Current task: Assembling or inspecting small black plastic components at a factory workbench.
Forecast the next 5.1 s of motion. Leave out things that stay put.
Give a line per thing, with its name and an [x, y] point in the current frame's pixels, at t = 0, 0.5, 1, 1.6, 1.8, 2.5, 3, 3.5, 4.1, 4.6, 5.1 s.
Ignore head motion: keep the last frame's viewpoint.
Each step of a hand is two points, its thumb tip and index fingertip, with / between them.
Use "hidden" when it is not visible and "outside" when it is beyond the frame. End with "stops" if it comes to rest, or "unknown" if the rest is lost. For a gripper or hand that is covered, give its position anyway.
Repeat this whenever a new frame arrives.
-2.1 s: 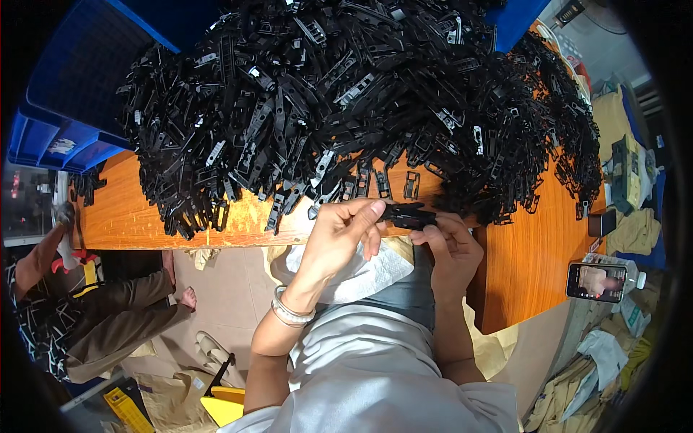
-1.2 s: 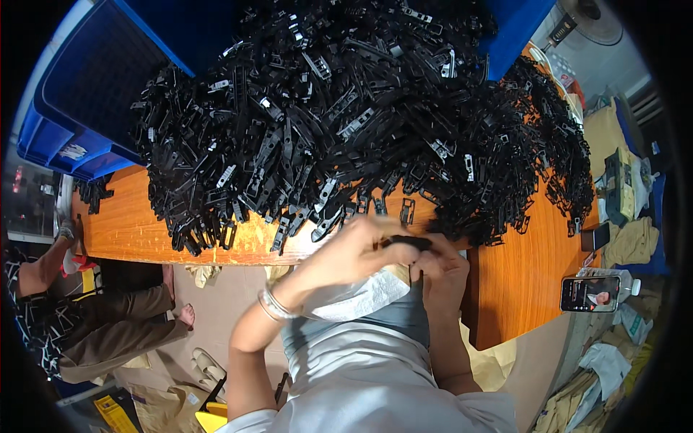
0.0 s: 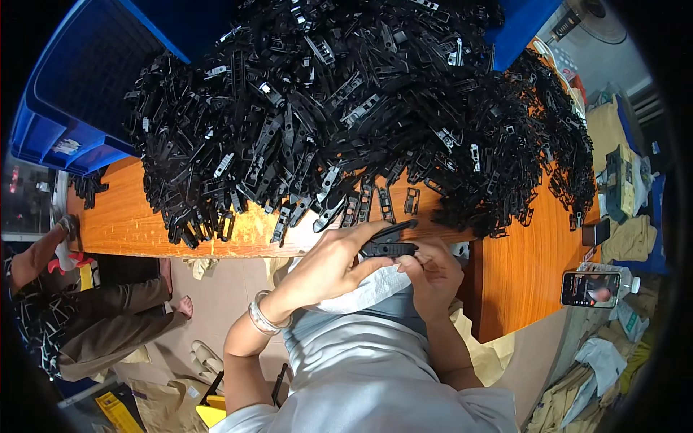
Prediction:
black plastic latch housing: [388, 250] [379, 265] [336, 262] hidden hidden hidden hidden hidden hidden hidden hidden
long black plastic lever: [392, 228] [375, 263] hidden hidden hidden hidden hidden hidden hidden hidden hidden
black plastic rectangular loop: hidden hidden hidden hidden [282, 238] [366, 244] [363, 243] [364, 249] [435, 229] [413, 230] hidden
small black slotted clip: [412, 201] [412, 201] [412, 201] [412, 201] [414, 198] [376, 237] [374, 239] [367, 250] hidden hidden hidden
black plastic latch housing: [387, 204] [387, 204] [387, 204] [387, 204] [387, 204] [387, 204] [387, 204] [387, 204] [387, 199] [395, 227] [380, 234]
left hand: [388, 263]/[388, 226] [372, 281]/[375, 251] [271, 191]/[263, 186] [270, 217]/[263, 217] [286, 234]/[279, 226] [359, 257]/[367, 231] [366, 258]/[366, 228] [361, 256]/[367, 240] [387, 228]/[382, 228] [380, 218]/[388, 229] [400, 247]/[397, 248]
right hand: [402, 262]/[408, 246] [392, 274]/[394, 247] [380, 270]/[373, 262] [415, 224]/[414, 214] [417, 214]/[417, 201] [374, 257]/[372, 250] [382, 254]/[377, 243] [378, 262]/[378, 248] [443, 241]/[440, 234] [420, 239]/[422, 234] [400, 247]/[405, 234]

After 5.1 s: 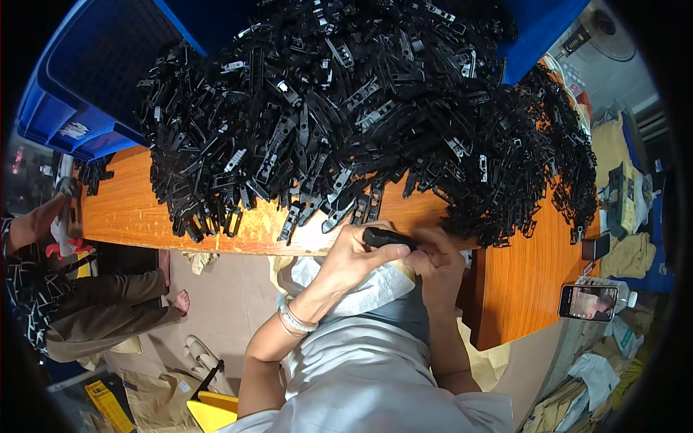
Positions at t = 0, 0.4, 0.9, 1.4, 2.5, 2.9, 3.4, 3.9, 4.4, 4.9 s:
black plastic latch housing: [388, 238] [419, 225] [409, 232] [386, 242] hidden hidden hidden hidden hidden hidden
long black plastic lever: hidden hidden [342, 64] [384, 223] hidden hidden hidden hidden hidden hidden
left hand: [407, 252]/[403, 253] [399, 194]/[394, 195] [336, 76]/[340, 62] [378, 253]/[376, 217] [269, 193]/[267, 187] [243, 205]/[237, 198] [266, 220]/[253, 217] [264, 223]/[263, 226] [252, 220]/[252, 211] [260, 229]/[257, 222]
right hand: [406, 252]/[411, 240] [428, 235]/[424, 225] [425, 240]/[420, 232] [403, 251]/[407, 235] [387, 272]/[379, 265] [385, 269]/[376, 266] [375, 275]/[367, 271] [374, 272]/[366, 269] [374, 272]/[366, 270] [328, 262]/[323, 252]

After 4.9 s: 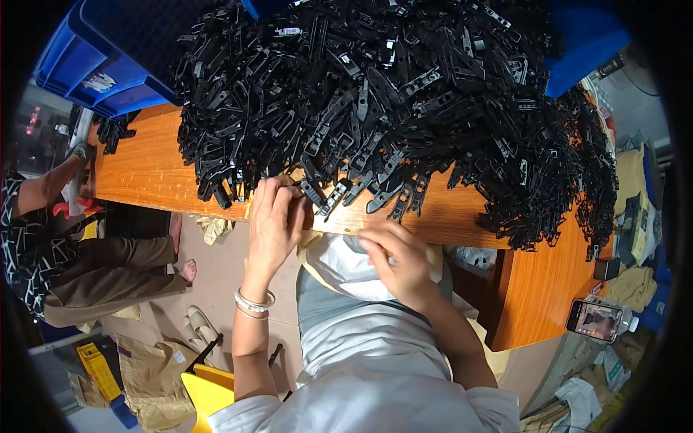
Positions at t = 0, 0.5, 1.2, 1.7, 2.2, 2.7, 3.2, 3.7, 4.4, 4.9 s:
black plastic rectangular loop: [295, 195] [307, 195] [370, 212] [434, 232] [464, 226] [449, 213] [422, 217] [421, 233] [433, 239] [444, 269]
small black slotted clip: hidden [333, 193] [401, 214] [449, 239] hidden hidden hidden hidden hidden hidden
black plastic rectangular loop: hidden hidden hidden hidden hidden hidden hidden [454, 211] [445, 199] [445, 199]
small black slotted clip: hidden hidden hidden hidden hidden hidden hidden hidden [522, 255] [454, 276]
left hand: [297, 201]/[296, 193] [309, 210]/[305, 199] [361, 228]/[362, 219] [419, 243]/[428, 239] [449, 239]/[458, 227] [440, 225]/[441, 217] [431, 228]/[434, 202] [422, 246]/[428, 224] [432, 248]/[435, 228] [442, 243]/[460, 254]
right hand: [364, 243]/[361, 233] [327, 204]/[333, 163] [389, 211]/[383, 200] [452, 237]/[448, 236] [459, 296]/[456, 295] [452, 319]/[448, 323] [453, 315]/[456, 301] [450, 222]/[465, 204] [526, 267]/[530, 262] [474, 284]/[464, 281]

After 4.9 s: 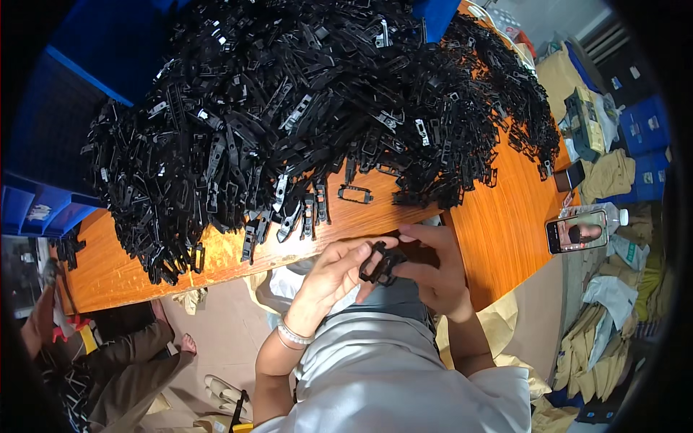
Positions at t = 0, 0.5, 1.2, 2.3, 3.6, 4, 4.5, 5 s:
black plastic rectangular loop: [376, 263] [378, 252] [410, 226] hidden hidden hidden hidden hidden
small black slotted clip: [389, 266] [388, 247] hidden hidden hidden hidden hidden hidden
black plastic latch housing: hidden hidden hidden [366, 223] [388, 216] [380, 226] [355, 253] hidden
long black plastic lever: hidden hidden hidden hidden [362, 76] [371, 210] [352, 249] hidden
left hand: [362, 241]/[389, 241] [365, 241]/[377, 232] [369, 161]/[367, 157] [373, 225]/[378, 223] [362, 64]/[359, 70] [374, 238]/[368, 206] [358, 274]/[358, 242] [340, 234]/[343, 218]
right hand: [414, 264]/[400, 267] [388, 264]/[383, 256] [424, 235]/[421, 229] [391, 236]/[393, 225] [407, 225]/[400, 214] [402, 231]/[399, 216] [376, 254]/[368, 229] [360, 262]/[357, 256]

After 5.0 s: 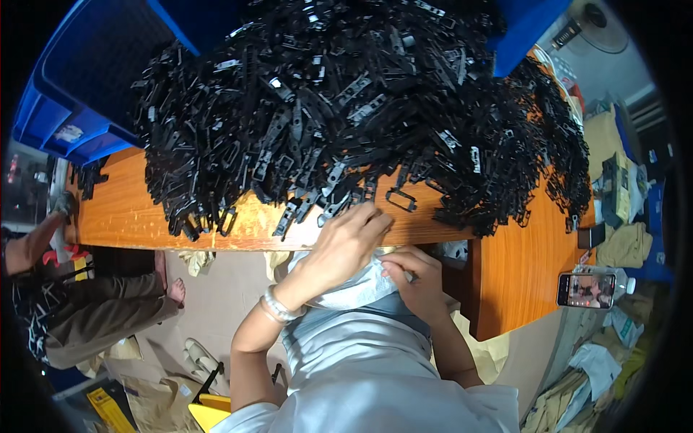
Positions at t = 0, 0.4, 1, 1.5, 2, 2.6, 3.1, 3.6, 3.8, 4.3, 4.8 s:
black plastic rectangular loop: [401, 199] [401, 204] [370, 225] [359, 235] [371, 236] [397, 252] [383, 241] [389, 242] hidden hidden hidden
small black slotted clip: hidden hidden [423, 212] [413, 210] [415, 210] [407, 251] hidden hidden hidden hidden hidden
black plastic latch housing: hidden hidden hidden hidden hidden hidden [380, 209] [363, 237] [379, 243] [376, 237] [402, 233]
left hand: [379, 233]/[387, 219] [400, 218]/[394, 212] [371, 241]/[370, 211] [361, 251]/[356, 224] [370, 249]/[367, 223] [382, 255]/[384, 241] [373, 197]/[365, 195] [357, 245]/[359, 239] [361, 251]/[363, 243] [390, 249]/[390, 241] [394, 64]/[393, 60]
right hand: [388, 265]/[387, 259] [448, 228]/[456, 214] [425, 230]/[428, 220] [406, 227]/[409, 213] [420, 224]/[424, 217] [405, 262]/[409, 256] [386, 250]/[392, 246] [406, 250]/[399, 252] [405, 246]/[398, 250] [396, 251]/[403, 239] [421, 246]/[416, 241]

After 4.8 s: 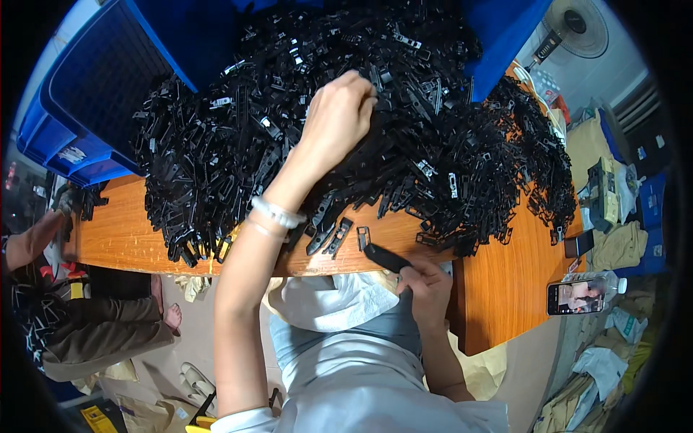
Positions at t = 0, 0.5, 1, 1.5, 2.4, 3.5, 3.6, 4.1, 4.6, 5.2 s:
black plastic latch housing: [387, 258] [379, 268] [364, 285] [381, 258] [358, 279] [344, 285] [339, 283] hidden hidden hidden
long black plastic lever: hidden hidden hidden [371, 182] [357, 257] hidden hidden hidden hidden hidden
black plastic rectangular loop: [222, 249] [222, 249] [222, 249] [222, 249] [222, 249] [222, 249] [228, 246] [299, 262] [342, 289] [393, 254]
small black slotted clip: [364, 237] [364, 237] [364, 237] [364, 237] [364, 237] [364, 237] [364, 237] [367, 236] [348, 286] hidden
left hand: [373, 101]/[371, 97] [376, 59]/[380, 52] [379, 52]/[379, 52] [363, 176]/[370, 165] [342, 264]/[350, 252] [287, 273]/[285, 264] [244, 257]/[241, 253] [308, 272]/[290, 246] [337, 273]/[361, 269] [348, 250]/[345, 244]
right hand: [404, 268]/[400, 264] [393, 278]/[389, 273] [377, 294]/[374, 286] [395, 271]/[392, 262] [378, 285]/[380, 278] [362, 293]/[359, 279] [363, 292]/[358, 281] [375, 248]/[379, 243] [376, 281]/[361, 276] [400, 275]/[400, 265]

